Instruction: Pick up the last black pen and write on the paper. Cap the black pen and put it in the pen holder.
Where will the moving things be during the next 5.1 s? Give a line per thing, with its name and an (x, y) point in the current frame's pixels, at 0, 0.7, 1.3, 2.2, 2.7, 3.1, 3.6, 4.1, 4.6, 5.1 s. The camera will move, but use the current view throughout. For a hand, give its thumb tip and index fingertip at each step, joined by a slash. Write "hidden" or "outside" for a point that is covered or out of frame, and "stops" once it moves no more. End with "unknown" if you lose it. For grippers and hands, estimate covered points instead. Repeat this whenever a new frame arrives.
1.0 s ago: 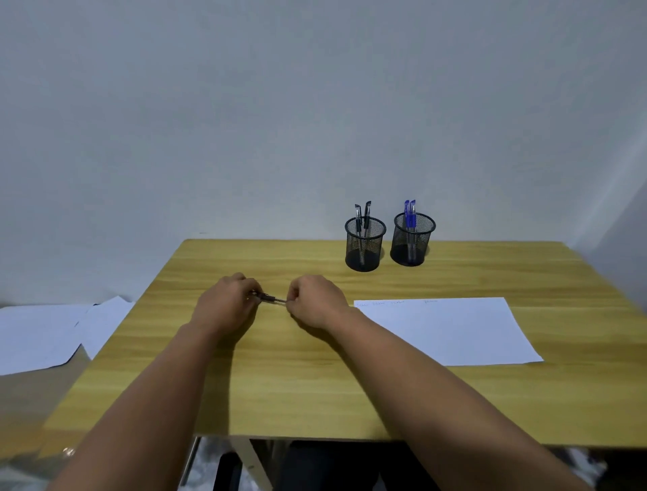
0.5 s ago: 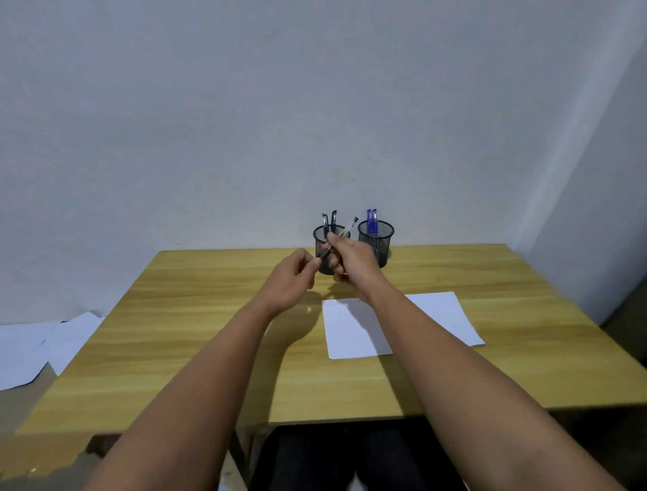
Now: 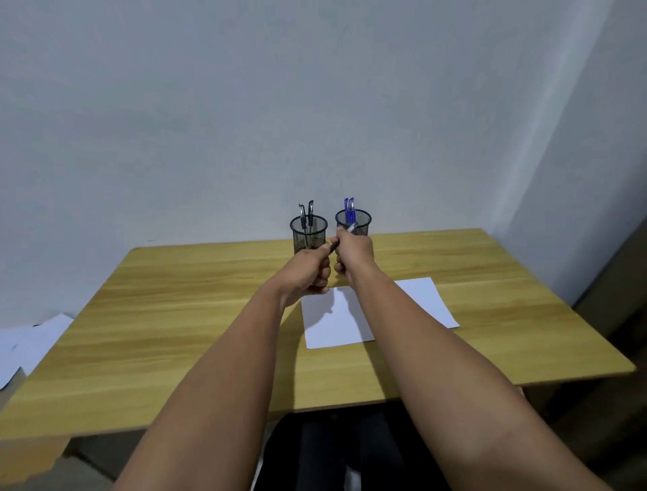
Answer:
black pen: (342, 238) (415, 250) (403, 269) (406, 271) (406, 270) (406, 271) (407, 271) (409, 269) (417, 265) (409, 236)
black pen cap: (330, 251) (257, 287) (256, 294) stops
left hand: (331, 245)/(322, 262) (255, 292)/(250, 290) (313, 313)/(305, 292) (313, 313)/(306, 291) (313, 313)/(306, 292) (313, 313)/(305, 291) (314, 314)/(306, 291) (313, 313)/(306, 292) (313, 314)/(305, 291) (279, 286)/(273, 272)
right hand: (338, 233)/(332, 242) (400, 246)/(397, 251) (379, 264)/(387, 278) (383, 271)/(392, 285) (385, 271)/(395, 286) (387, 273)/(399, 287) (393, 272)/(404, 287) (397, 274)/(408, 282) (401, 270)/(410, 278) (400, 221)/(388, 230)

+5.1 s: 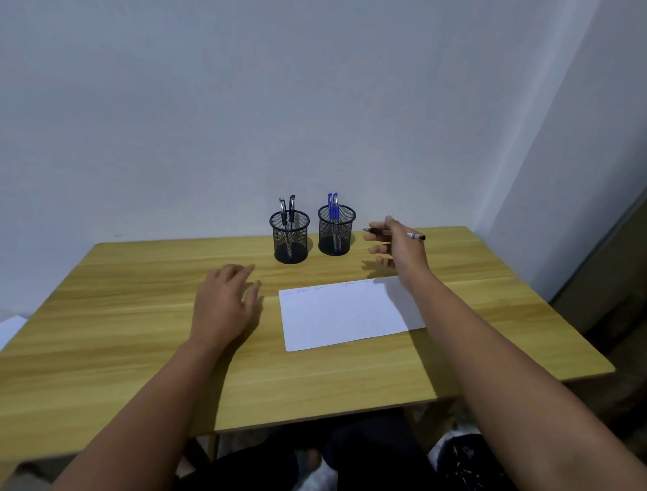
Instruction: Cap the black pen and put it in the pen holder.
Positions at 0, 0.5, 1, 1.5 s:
black pen: (394, 234) (316, 275) (308, 277) (306, 257)
black pen cap: (236, 295) (240, 294) (276, 279) (288, 246)
left hand: (256, 287)/(250, 271) (240, 295)/(242, 294) (272, 282)/(278, 279) (282, 234)/(289, 234)
right hand: (385, 219)/(372, 227) (312, 277)/(314, 276) (305, 281)/(307, 279) (309, 262)/(307, 259)

